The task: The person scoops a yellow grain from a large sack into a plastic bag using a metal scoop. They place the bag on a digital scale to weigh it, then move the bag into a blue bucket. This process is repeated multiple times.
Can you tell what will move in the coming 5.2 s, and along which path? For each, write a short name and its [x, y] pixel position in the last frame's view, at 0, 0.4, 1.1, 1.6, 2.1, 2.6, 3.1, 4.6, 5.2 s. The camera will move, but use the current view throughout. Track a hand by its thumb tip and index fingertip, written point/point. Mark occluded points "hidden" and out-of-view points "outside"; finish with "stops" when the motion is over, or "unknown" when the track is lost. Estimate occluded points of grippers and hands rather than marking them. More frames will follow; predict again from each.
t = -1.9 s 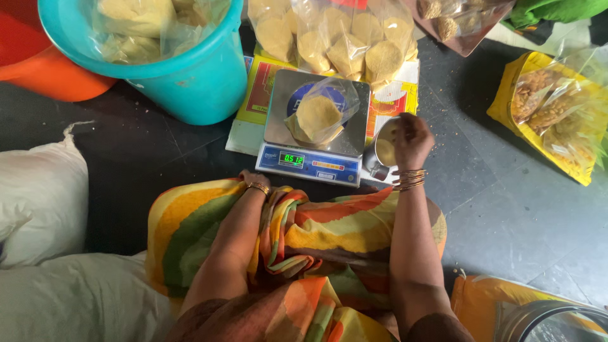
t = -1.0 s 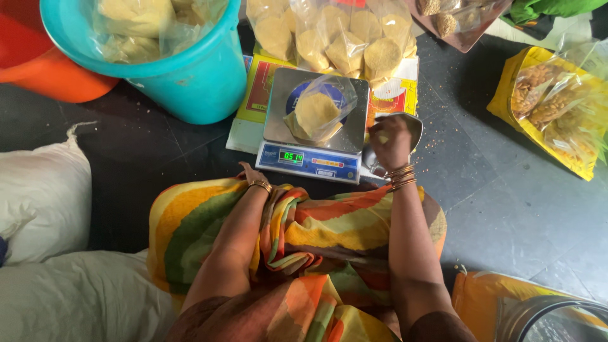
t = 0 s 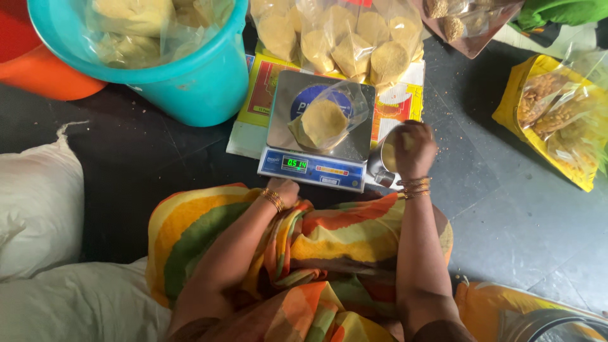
clear plastic bag of yellow grain: [324, 122] [324, 122] [324, 122] [314, 133] [337, 145] [443, 73] [412, 71] stops
clear plastic bag of yellow grain: [133, 14] [133, 14] [133, 14] [133, 14] [133, 14] [133, 14] [133, 14] [134, 11] [241, 89]
left hand: [296, 198]/[291, 194] [319, 195]/[318, 191] [287, 150]/[284, 151] [289, 154]/[285, 152] [289, 153]/[284, 153] [290, 155]/[285, 154] [293, 157]/[287, 159] [150, 106]/[156, 101] [181, 106]/[187, 99]
right hand: [399, 134]/[401, 128] [389, 137]/[388, 135] [376, 144]/[402, 113] [355, 154]/[356, 133] [389, 114]/[383, 115] [479, 46]/[472, 50] [403, 83]/[405, 69] outside [286, 107]/[286, 116]

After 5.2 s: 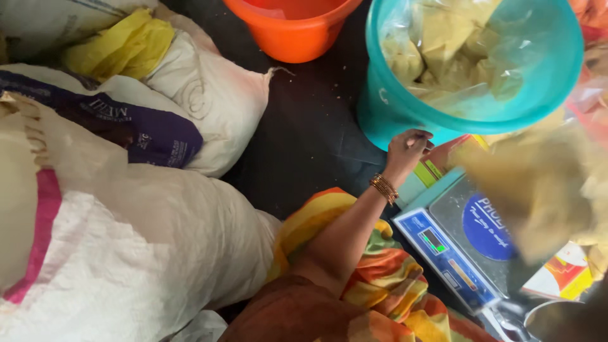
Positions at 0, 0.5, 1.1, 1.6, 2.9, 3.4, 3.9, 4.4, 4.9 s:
clear plastic bag of yellow grain: [532, 185] [534, 278] [521, 248] [516, 250] [499, 231] [503, 233] [511, 236] [513, 242] [505, 233]
left hand: [424, 139]/[432, 137] [447, 191]/[448, 184] [472, 250]/[508, 210] [476, 245]/[496, 213] [457, 239]/[468, 199] [448, 237]/[464, 202] [447, 239]/[468, 204] [451, 240]/[475, 203] [454, 240]/[465, 202]
right hand: [558, 226]/[545, 229] outside/[589, 288] [521, 268]/[514, 261] [591, 311]/[600, 307] [505, 246]/[498, 230] [590, 270]/outside outside [530, 248]/[525, 235] [519, 240]/[501, 221]

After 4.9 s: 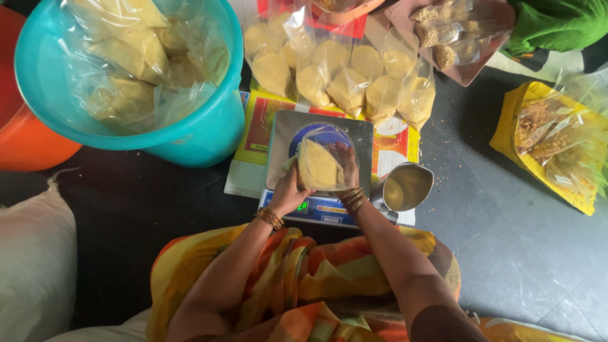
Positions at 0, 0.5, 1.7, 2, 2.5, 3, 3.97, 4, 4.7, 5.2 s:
clear plastic bag of yellow grain: [320, 163] [319, 160] [320, 164] [326, 162] [324, 163] [324, 162] [346, 156] stops
turquoise plastic bucket: [135, 76] [135, 76] [135, 76] [135, 76] [135, 76] [135, 76] [152, 85] [151, 83] [153, 108] [146, 120]
left hand: [315, 190]/[297, 156] [311, 185]/[295, 153] [294, 178]/[295, 156] [295, 180]/[296, 159] [292, 173]/[293, 160] [294, 174]/[296, 163] [139, 128]/[120, 124] [142, 128]/[123, 124] [200, 132]/[170, 138] [202, 136]/[182, 142]
right hand: [353, 150]/[338, 144] [354, 153]/[345, 148] [353, 157]/[356, 148] [380, 144]/[381, 134] [380, 148]/[376, 146] [375, 149]/[372, 146] [465, 156]/[513, 134] [469, 156]/[517, 134] [599, 183]/outside outside

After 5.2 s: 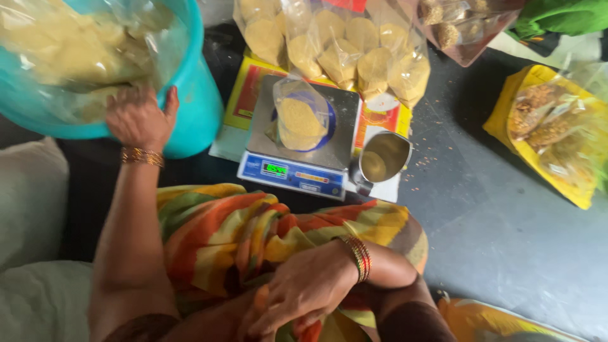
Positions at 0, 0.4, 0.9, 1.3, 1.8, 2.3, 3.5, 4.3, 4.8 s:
turquoise plastic bucket: [103, 70] [108, 74] [92, 78] [86, 73] [95, 74] [96, 88] [98, 99] [103, 124] [82, 129]
left hand: [171, 94]/[150, 99] [128, 128]/[117, 139] [90, 131]/[90, 140] [39, 127]/[46, 145] [50, 130]/[59, 136] [148, 127]/[149, 141] [201, 64]/[172, 44] [195, 92]/[177, 64] [199, 90]/[193, 85]
right hand: [294, 320]/[253, 308] [303, 295]/[256, 276] [321, 272]/[284, 239] [356, 283]/[320, 243] [379, 220]/[379, 180] [419, 141]/[462, 105] [568, 173]/outside [501, 156]/[547, 143] [378, 152]/[377, 130]

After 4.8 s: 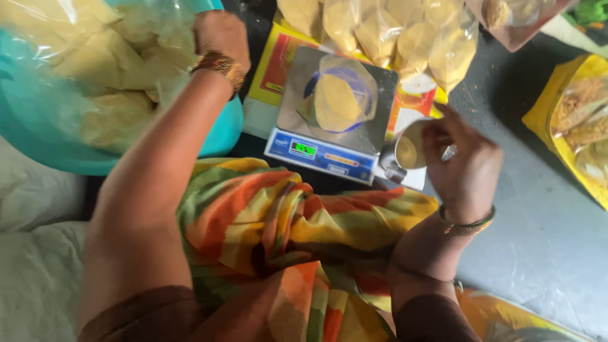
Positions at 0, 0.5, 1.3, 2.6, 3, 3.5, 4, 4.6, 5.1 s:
clear plastic bag of yellow grain: [336, 100] [323, 96] [339, 106] [339, 97] [334, 99] [336, 109] [330, 101] [332, 104] [325, 104]
turquoise plastic bucket: [109, 81] [106, 77] [101, 70] stops
right hand: [429, 131]/[434, 108] [350, 99]/[348, 84] [348, 97]/[342, 76] [416, 130]/[417, 126] [374, 90]/[368, 80] [339, 116]/[337, 106] [369, 90]/[368, 90] [436, 132]/[434, 125] [343, 106]/[339, 100]

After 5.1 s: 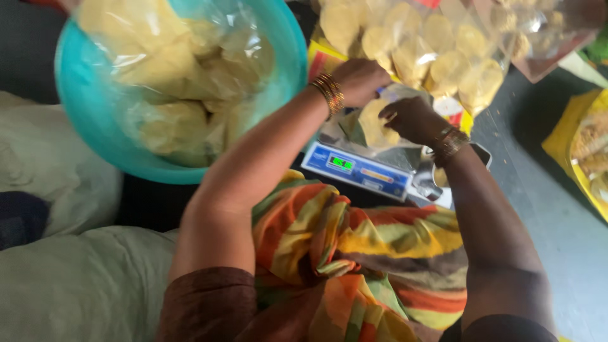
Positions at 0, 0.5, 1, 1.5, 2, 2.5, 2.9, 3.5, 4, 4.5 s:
clear plastic bag of yellow grain: [376, 123] [374, 122] [379, 120] [383, 122] [385, 125] [381, 126] [366, 121] [308, 61] [274, 21] [312, 30]
left hand: [377, 94]/[377, 91] [381, 97]/[384, 86] [374, 94]/[374, 87] [375, 95]/[377, 85] [370, 106]/[386, 90] [357, 122]/[352, 124] [368, 85]/[365, 89] [294, 11]/[291, 15] [302, 32]/[297, 19] [372, 131]/[377, 122]
right hand: [388, 126]/[384, 119] [385, 124]/[389, 121] [474, 137]/[472, 132] [498, 145]/[494, 139] [446, 152]/[445, 147] [419, 152]/[418, 145] [419, 149]/[418, 142] [415, 142]/[415, 137] [410, 144]/[409, 137] [416, 141]/[414, 135]

